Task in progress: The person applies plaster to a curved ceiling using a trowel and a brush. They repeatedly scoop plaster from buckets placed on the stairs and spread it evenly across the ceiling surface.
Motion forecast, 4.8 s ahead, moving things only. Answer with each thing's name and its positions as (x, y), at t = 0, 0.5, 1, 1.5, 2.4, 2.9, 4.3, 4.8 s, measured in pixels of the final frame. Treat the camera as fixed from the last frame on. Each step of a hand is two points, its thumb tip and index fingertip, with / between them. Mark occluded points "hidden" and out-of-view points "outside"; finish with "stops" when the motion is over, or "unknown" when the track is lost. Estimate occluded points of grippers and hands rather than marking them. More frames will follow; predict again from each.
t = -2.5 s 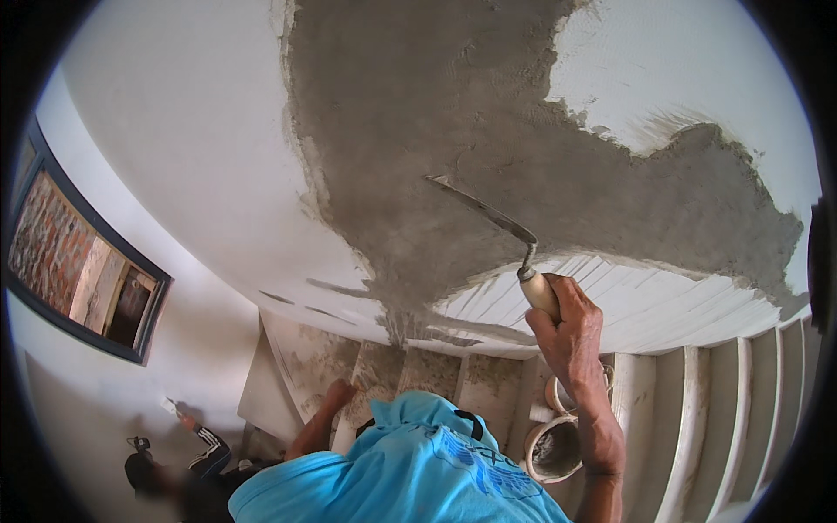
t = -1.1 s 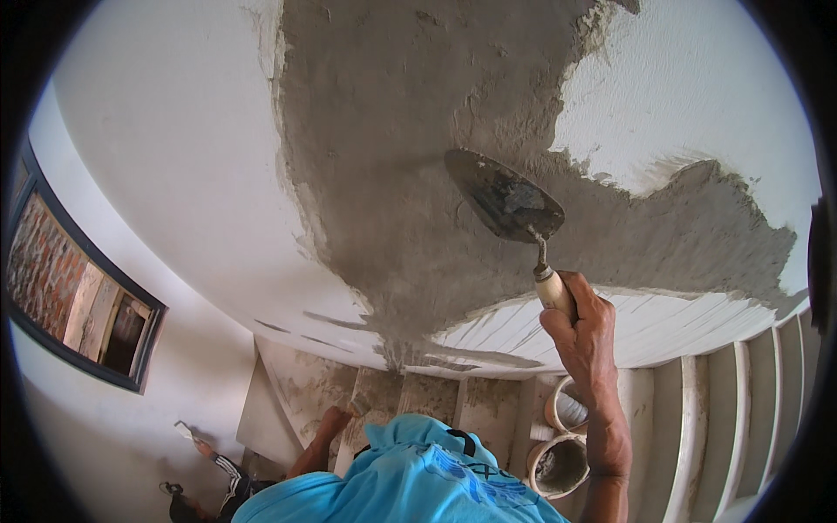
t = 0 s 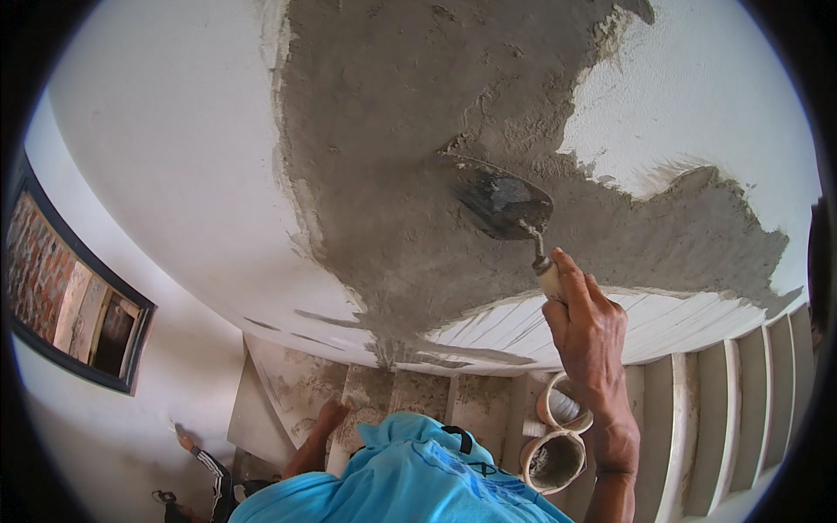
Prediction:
steel trowel with wooden handle: (515, 205) (577, 178) (514, 191) (523, 198) (561, 157) (535, 153) (572, 187) (593, 147)
small paint brush: (348, 405) (351, 403) (354, 400) (357, 398) (360, 393) stops
right hand: (555, 303)/(563, 251) (604, 288)/(616, 240) (563, 285)/(569, 238) (574, 293)/(580, 241) (613, 264)/(614, 208) (603, 257)/(602, 204) (597, 295)/(610, 241) (622, 267)/(633, 212)

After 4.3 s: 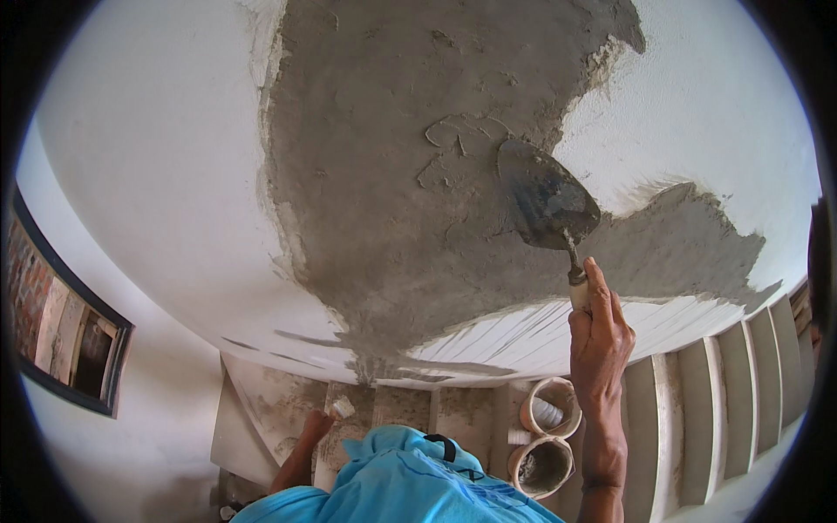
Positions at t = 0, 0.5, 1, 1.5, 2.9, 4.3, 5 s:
steel trowel with wooden handle: (553, 207) (575, 168) (576, 154) (584, 137) (491, 206) (551, 193) (523, 199)
right hand: (579, 308)/(591, 257) (603, 281)/(613, 229) (613, 269)/(618, 213) (622, 261)/(624, 205) (554, 307)/(552, 249) (596, 304)/(596, 246) (574, 301)/(575, 248)

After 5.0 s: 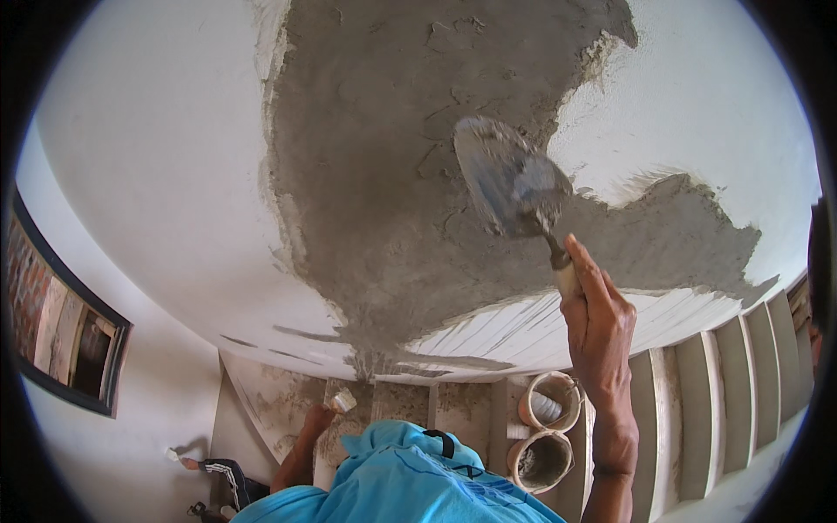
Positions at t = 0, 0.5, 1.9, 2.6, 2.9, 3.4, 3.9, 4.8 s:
steel trowel with wooden handle: (521, 190) (491, 212) (491, 184) (517, 205) (521, 194) (521, 200) (517, 208) (485, 183)
right hand: (573, 290)/(573, 237) (551, 297)/(550, 248) (558, 279)/(555, 225) (573, 301)/(573, 245) (582, 293)/(575, 234) (579, 294)/(573, 238) (569, 293)/(573, 240) (549, 283)/(548, 226)

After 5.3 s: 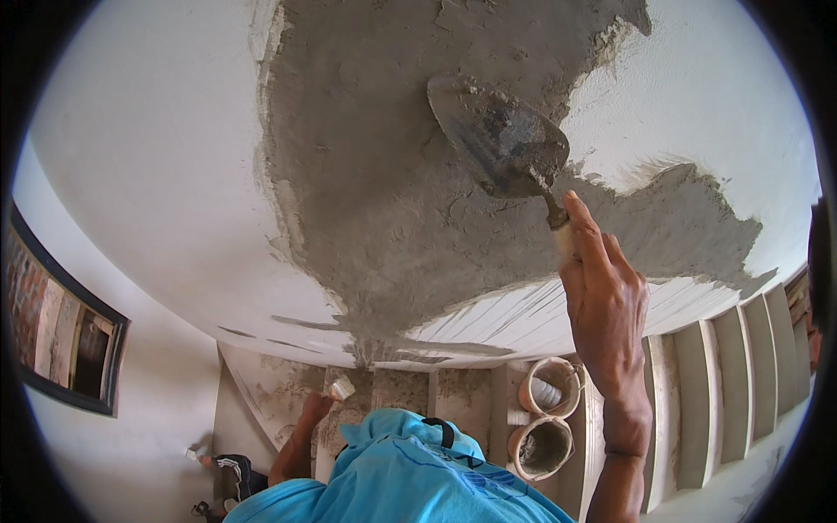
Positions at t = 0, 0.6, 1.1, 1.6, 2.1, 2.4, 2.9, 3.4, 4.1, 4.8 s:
steel trowel with wooden handle: (513, 146) (508, 158) (517, 171) (525, 127) (518, 124) (509, 192) (508, 201) (530, 194) (507, 163) (486, 157)
right hand: (569, 258)/(571, 199) (571, 259)/(573, 204) (582, 269)/(583, 219) (590, 238)/(592, 181) (587, 235)/(588, 175) (585, 282)/(577, 231) (582, 289)/(574, 234) (602, 294)/(591, 236) (575, 264)/(575, 209) (558, 256)/(557, 201)

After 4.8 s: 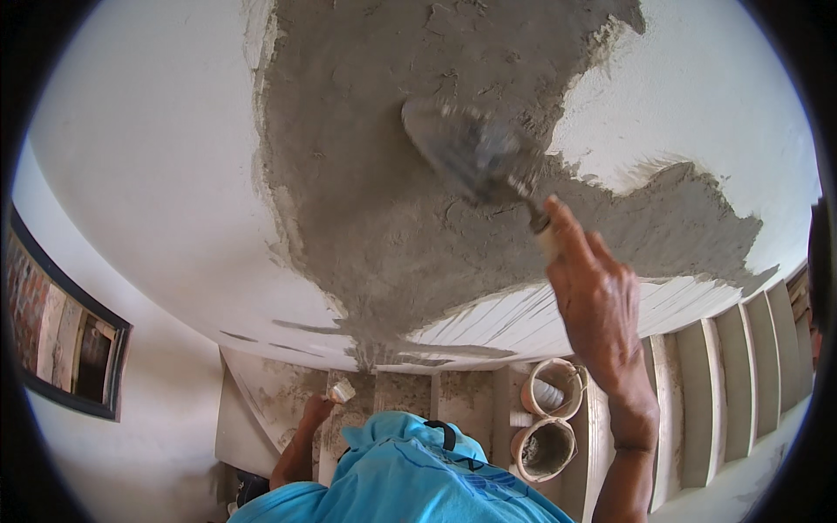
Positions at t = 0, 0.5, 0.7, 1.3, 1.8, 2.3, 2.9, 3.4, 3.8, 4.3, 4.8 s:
steel trowel with wooden handle: (484, 160) (500, 121) (504, 203) (485, 205) (478, 231) (544, 194) (526, 209) (534, 196) (557, 122) (541, 118) (525, 132)
right hand: (558, 258)/(556, 203) (571, 235)/(571, 179) (584, 293)/(571, 246) (580, 283)/(560, 238) (554, 299)/(545, 253) (593, 280)/(596, 234) (580, 293)/(582, 246) (582, 289)/(589, 239) (606, 238)/(611, 182) (605, 240)/(601, 185) (598, 242)/(598, 183)

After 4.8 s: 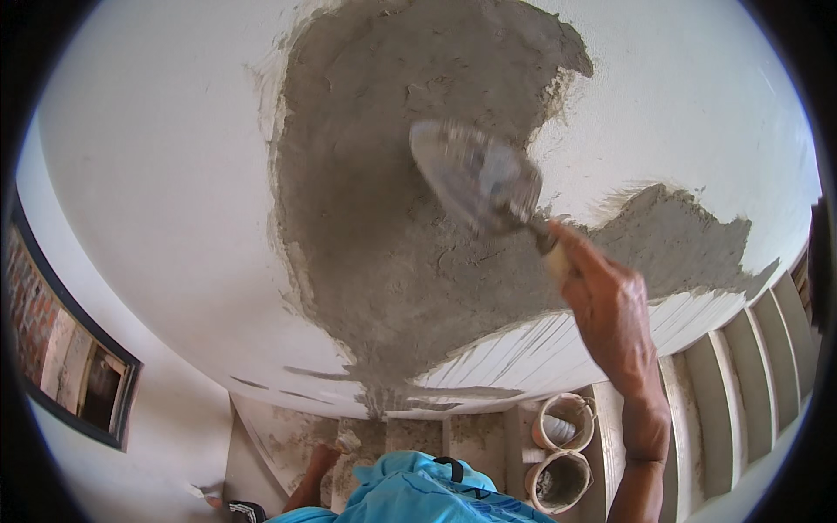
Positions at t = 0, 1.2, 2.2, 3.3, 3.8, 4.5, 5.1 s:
steel trowel with wooden handle: (490, 186) (443, 131) (482, 119) (499, 155) (487, 199) (457, 255) (470, 207)
right hand: (565, 272)/(557, 221) (548, 204)/(526, 170) (597, 216)/(570, 164) (595, 239)/(577, 197) (584, 254)/(566, 213) (531, 318)/(523, 274) (540, 295)/(533, 243)

